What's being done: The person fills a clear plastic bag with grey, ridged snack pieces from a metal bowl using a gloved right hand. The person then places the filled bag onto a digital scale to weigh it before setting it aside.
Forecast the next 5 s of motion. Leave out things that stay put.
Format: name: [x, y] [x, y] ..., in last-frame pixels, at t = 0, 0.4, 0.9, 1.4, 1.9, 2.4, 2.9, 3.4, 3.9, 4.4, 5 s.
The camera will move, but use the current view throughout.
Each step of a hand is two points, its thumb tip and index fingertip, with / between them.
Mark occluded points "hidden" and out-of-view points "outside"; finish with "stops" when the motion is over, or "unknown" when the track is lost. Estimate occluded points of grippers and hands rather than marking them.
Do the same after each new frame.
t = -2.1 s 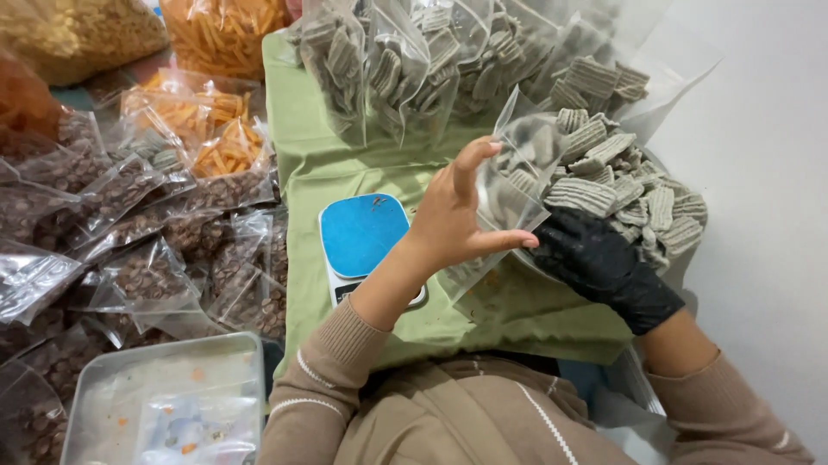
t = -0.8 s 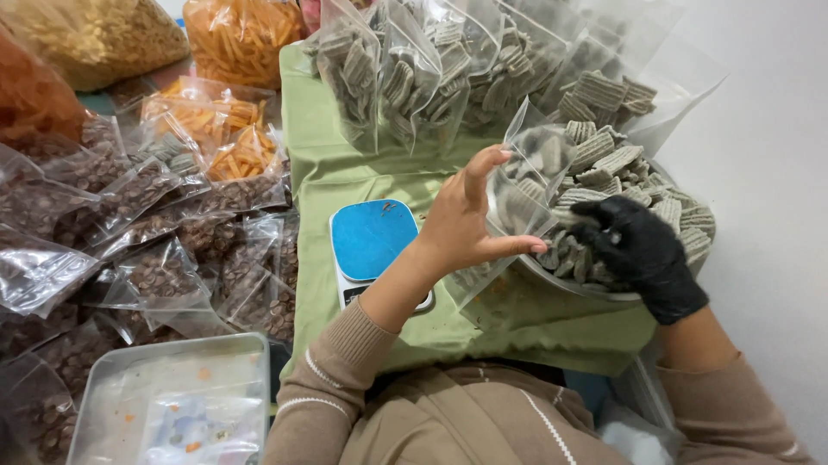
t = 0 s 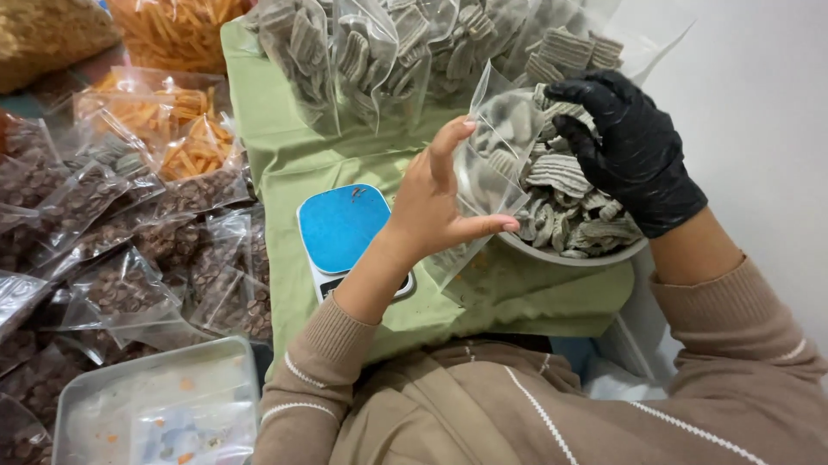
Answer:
clear plastic zip bag: [481, 181] [481, 183] [484, 182] [477, 187] [471, 190] [480, 188] [486, 183] [484, 183] [486, 183] [490, 193] [512, 216]
grey ridged snack piece: hidden hidden hidden hidden hidden hidden [642, 206] [614, 183] [610, 150] [544, 129] [559, 192]
left hand: [514, 227]/[471, 129] [520, 228]/[471, 127] [514, 228]/[471, 128] [514, 230]/[473, 130] [517, 234]/[478, 134] [519, 235]/[482, 136] [519, 233]/[479, 135] [519, 234]/[478, 135] [520, 233]/[481, 135] [523, 242]/[487, 141] [513, 241]/[490, 157]
right hand: [563, 114]/[554, 86] [553, 199]/[551, 166] [617, 108]/[613, 94] [527, 124]/[497, 109] [548, 208]/[546, 167] [602, 218]/[604, 173] [624, 217]/[629, 193] [635, 182]/[642, 158] [644, 150]/[656, 127] [590, 137]/[599, 118] [565, 321]/[552, 247]

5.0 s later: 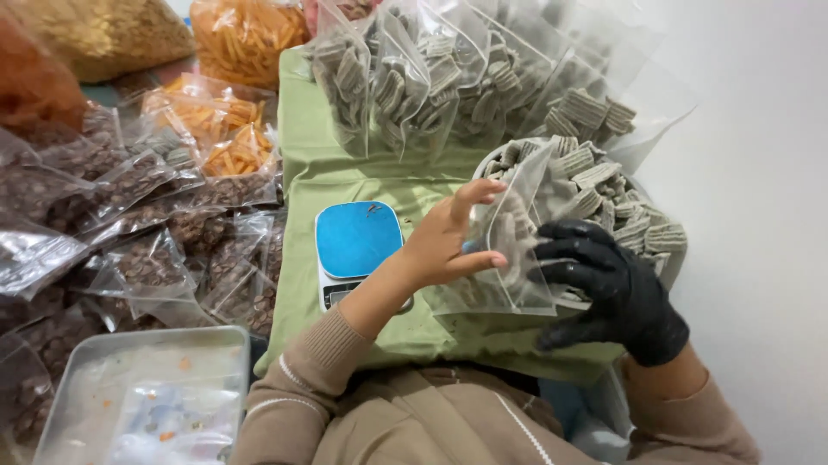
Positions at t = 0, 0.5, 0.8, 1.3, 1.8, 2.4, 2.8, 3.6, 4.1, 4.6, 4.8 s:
clear plastic zip bag: [507, 243] [546, 275] [549, 280] [434, 283] [396, 278] [384, 263] [380, 255] [422, 284] [418, 270] [411, 266] [408, 270]
grey ridged snack piece: [554, 227] [559, 269] [561, 295] [467, 292] [425, 293] [414, 264] [402, 250] [451, 293] [431, 284] [424, 278] hidden
grey ridged snack piece: hidden hidden hidden hidden hidden hidden [545, 229] [495, 282] [467, 226] [466, 225] [487, 225]
left hand: [506, 266]/[496, 187] [455, 282]/[426, 247] [424, 278]/[429, 261] [333, 313]/[320, 266] [302, 320]/[293, 269] [293, 308]/[289, 271] [297, 302]/[320, 273] [322, 330]/[319, 281] [312, 327]/[312, 284] [314, 313]/[304, 284] [304, 310]/[296, 266]
right hand: [543, 347]/[540, 276] [608, 294]/[629, 298] [633, 316]/[642, 320] [594, 329]/[559, 306] [529, 288]/[535, 272] [536, 268]/[531, 233] [552, 246]/[552, 224] [510, 273]/[494, 253] [479, 208]/[477, 196] [545, 233]/[532, 212] [586, 226]/[576, 210]

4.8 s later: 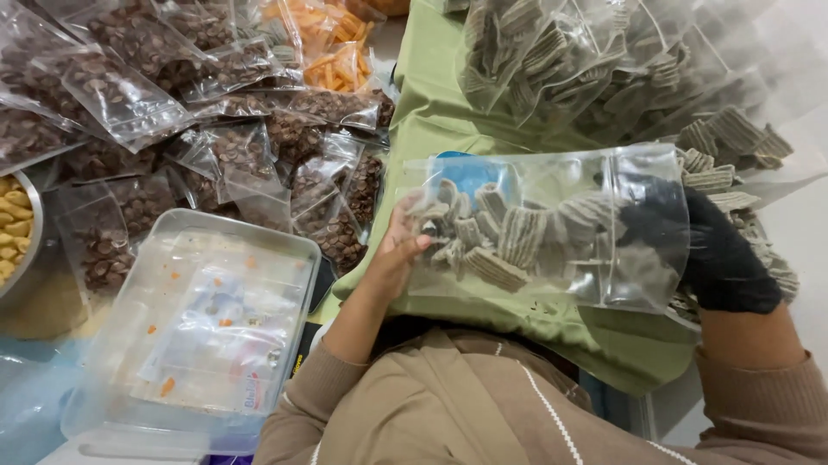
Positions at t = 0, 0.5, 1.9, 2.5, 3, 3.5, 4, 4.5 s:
clear plastic zip bag: [543, 232] [545, 237] [512, 211] [510, 211] [506, 211] [508, 217] [511, 238] [515, 237]
grey ridged snack piece: [585, 214] [542, 211] [513, 179] [510, 181] [506, 178] [511, 186] [526, 211] [523, 208]
grey ridged snack piece: hidden hidden hidden hidden hidden [673, 222] [598, 251] [607, 253]
left hand: [431, 240]/[420, 197] [439, 247]/[433, 208] [410, 241]/[407, 208] [410, 239]/[406, 206] [405, 238]/[401, 205] [408, 241]/[403, 205] [416, 251]/[410, 210] [412, 250]/[412, 210]
right hand: [696, 244]/[689, 226] [652, 265]/[647, 252] [646, 238]/[653, 204] [613, 248]/[618, 212] [633, 255]/[635, 215] [682, 226]/[697, 213] [603, 271]/[590, 245] [608, 261]/[604, 238]

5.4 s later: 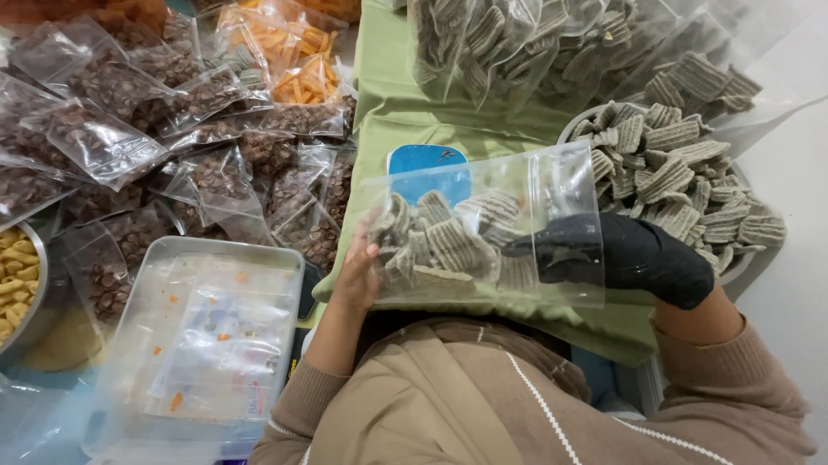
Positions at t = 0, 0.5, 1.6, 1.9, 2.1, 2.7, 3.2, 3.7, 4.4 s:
clear plastic zip bag: [481, 232] [481, 224] [457, 208] [459, 215] [461, 214] [469, 235] [467, 231] [473, 239] [480, 248]
grey ridged snack piece: [489, 209] [485, 194] [475, 188] [481, 193] [483, 196] [485, 228] [480, 220] [486, 229] [497, 243]
grey ridged snack piece: [519, 267] [536, 239] hidden hidden hidden hidden hidden hidden hidden
left hand: [379, 243]/[380, 205] [375, 241]/[376, 204] [386, 261]/[354, 202] [385, 260]/[353, 205] [391, 260]/[359, 204] [397, 263]/[360, 213] [400, 268]/[356, 217] [399, 271]/[358, 218] [413, 275]/[374, 217]
right hand: [547, 279]/[534, 258] [547, 243]/[533, 226] [524, 243]/[536, 235] [524, 249]/[525, 232] [520, 259]/[525, 240] [541, 268]/[550, 238] [514, 242]/[521, 232] [514, 262]/[526, 236] [521, 267]/[540, 234]

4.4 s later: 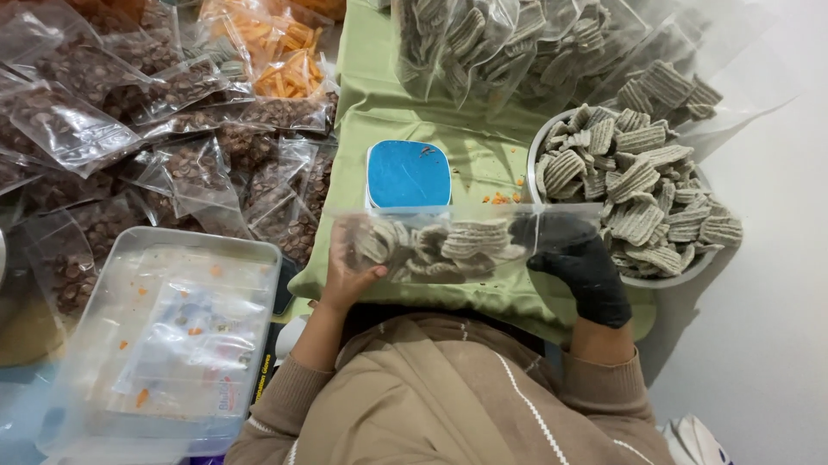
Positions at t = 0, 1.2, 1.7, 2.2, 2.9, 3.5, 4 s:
clear plastic zip bag: [459, 242] [448, 235] [448, 236] [448, 238] [448, 233] [491, 208] [492, 207]
grey ridged snack piece: [476, 238] [460, 228] [457, 229] [455, 229] [451, 224] [500, 200] [501, 198]
left hand: [393, 269]/[355, 210] [386, 261]/[349, 212] [380, 262]/[340, 208] [378, 262]/[338, 212] [386, 261]/[344, 211] [299, 286]/[330, 158] [479, 464]/[559, 385]
right hand: [499, 261]/[518, 228] [500, 268]/[506, 235] [487, 261]/[504, 235] [484, 265]/[496, 240] [494, 257]/[505, 230] [532, 227]/[553, 215] [547, 226]/[562, 211]

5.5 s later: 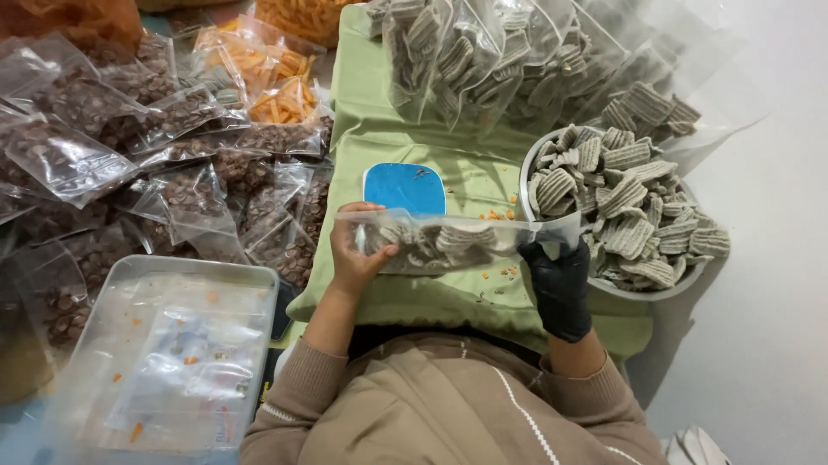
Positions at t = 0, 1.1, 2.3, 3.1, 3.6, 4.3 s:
clear plastic zip bag: [455, 242] [461, 222] [470, 228] [472, 228] [480, 229] [492, 239]
grey ridged snack piece: [466, 238] [474, 221] [475, 231] [479, 229] [489, 228] [495, 241]
left hand: [400, 248]/[372, 208] [391, 250]/[353, 196] [391, 253]/[356, 197] [398, 253]/[362, 195] [408, 253]/[370, 198] [416, 261]/[382, 205]
right hand: [511, 238]/[543, 226] [509, 249]/[548, 232] [506, 268]/[533, 230] [509, 259]/[542, 224] [522, 255]/[551, 218] [539, 256]/[547, 238]

